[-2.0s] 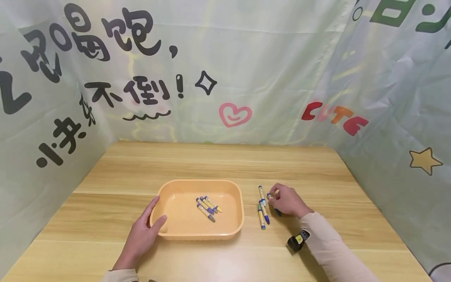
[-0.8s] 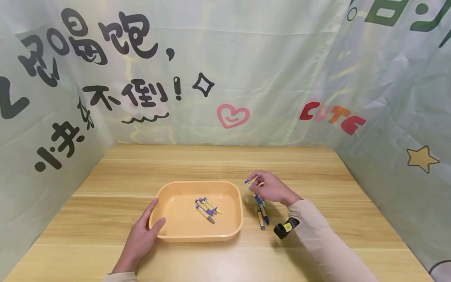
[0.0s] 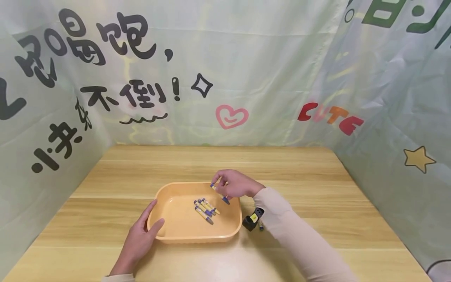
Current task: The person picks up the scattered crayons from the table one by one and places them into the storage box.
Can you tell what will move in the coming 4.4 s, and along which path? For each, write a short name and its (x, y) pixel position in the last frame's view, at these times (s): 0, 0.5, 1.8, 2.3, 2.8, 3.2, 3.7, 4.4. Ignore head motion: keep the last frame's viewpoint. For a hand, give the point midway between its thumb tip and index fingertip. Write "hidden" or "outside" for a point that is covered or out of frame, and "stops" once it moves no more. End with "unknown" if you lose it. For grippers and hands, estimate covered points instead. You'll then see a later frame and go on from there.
dark teal crayon with yellow wrapper: (221, 195) (204, 206) (195, 218) stops
right hand: (217, 189) (202, 202) (193, 215) (198, 196) (230, 181) (252, 185) (262, 189) (264, 192)

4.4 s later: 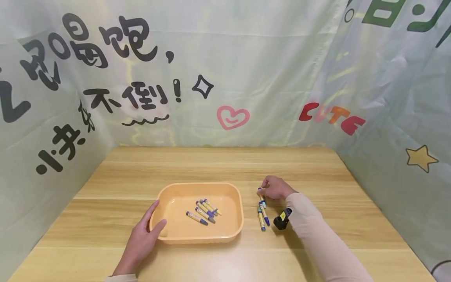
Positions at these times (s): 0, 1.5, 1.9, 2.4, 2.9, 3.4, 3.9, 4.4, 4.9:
light blue crayon with yellow wrapper: (262, 197) (260, 184) (254, 181) (244, 181) (233, 185) (223, 192) (220, 201) (218, 206) (221, 209)
right hand: (265, 192) (258, 178) (251, 175) (242, 175) (230, 179) (220, 185) (215, 196) (215, 203) (216, 206)

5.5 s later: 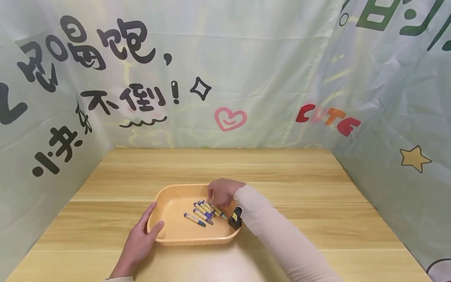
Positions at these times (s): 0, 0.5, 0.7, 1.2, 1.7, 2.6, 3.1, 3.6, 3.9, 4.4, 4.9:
royal blue crayon with yellow wrapper: (263, 217) (263, 217) (263, 217) (263, 217) (263, 215) (264, 207) (260, 201) (254, 195) (248, 192) (240, 190) (229, 190)
right hand: (216, 203) (227, 185) (240, 184) (260, 202) (264, 210) (264, 202) (259, 196) (252, 190) (246, 187) (237, 185) (225, 185)

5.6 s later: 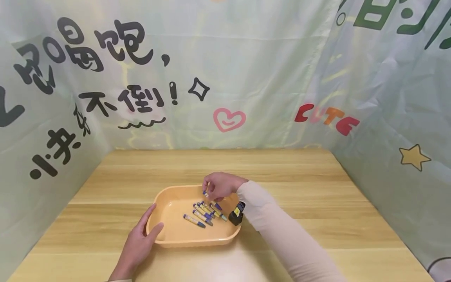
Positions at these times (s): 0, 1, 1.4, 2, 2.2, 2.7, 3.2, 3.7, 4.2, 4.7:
royal blue crayon with yellow wrapper: (213, 201) (196, 218) stops
green crayon with yellow wrapper: (259, 222) (259, 222) (259, 222) (259, 222) (259, 222) (261, 218) (257, 200) (244, 190) (224, 195) (209, 208)
right hand: (209, 198) (194, 208) (211, 195) (252, 197) (256, 205) (258, 210) (252, 194) (237, 183) (216, 188) (202, 203)

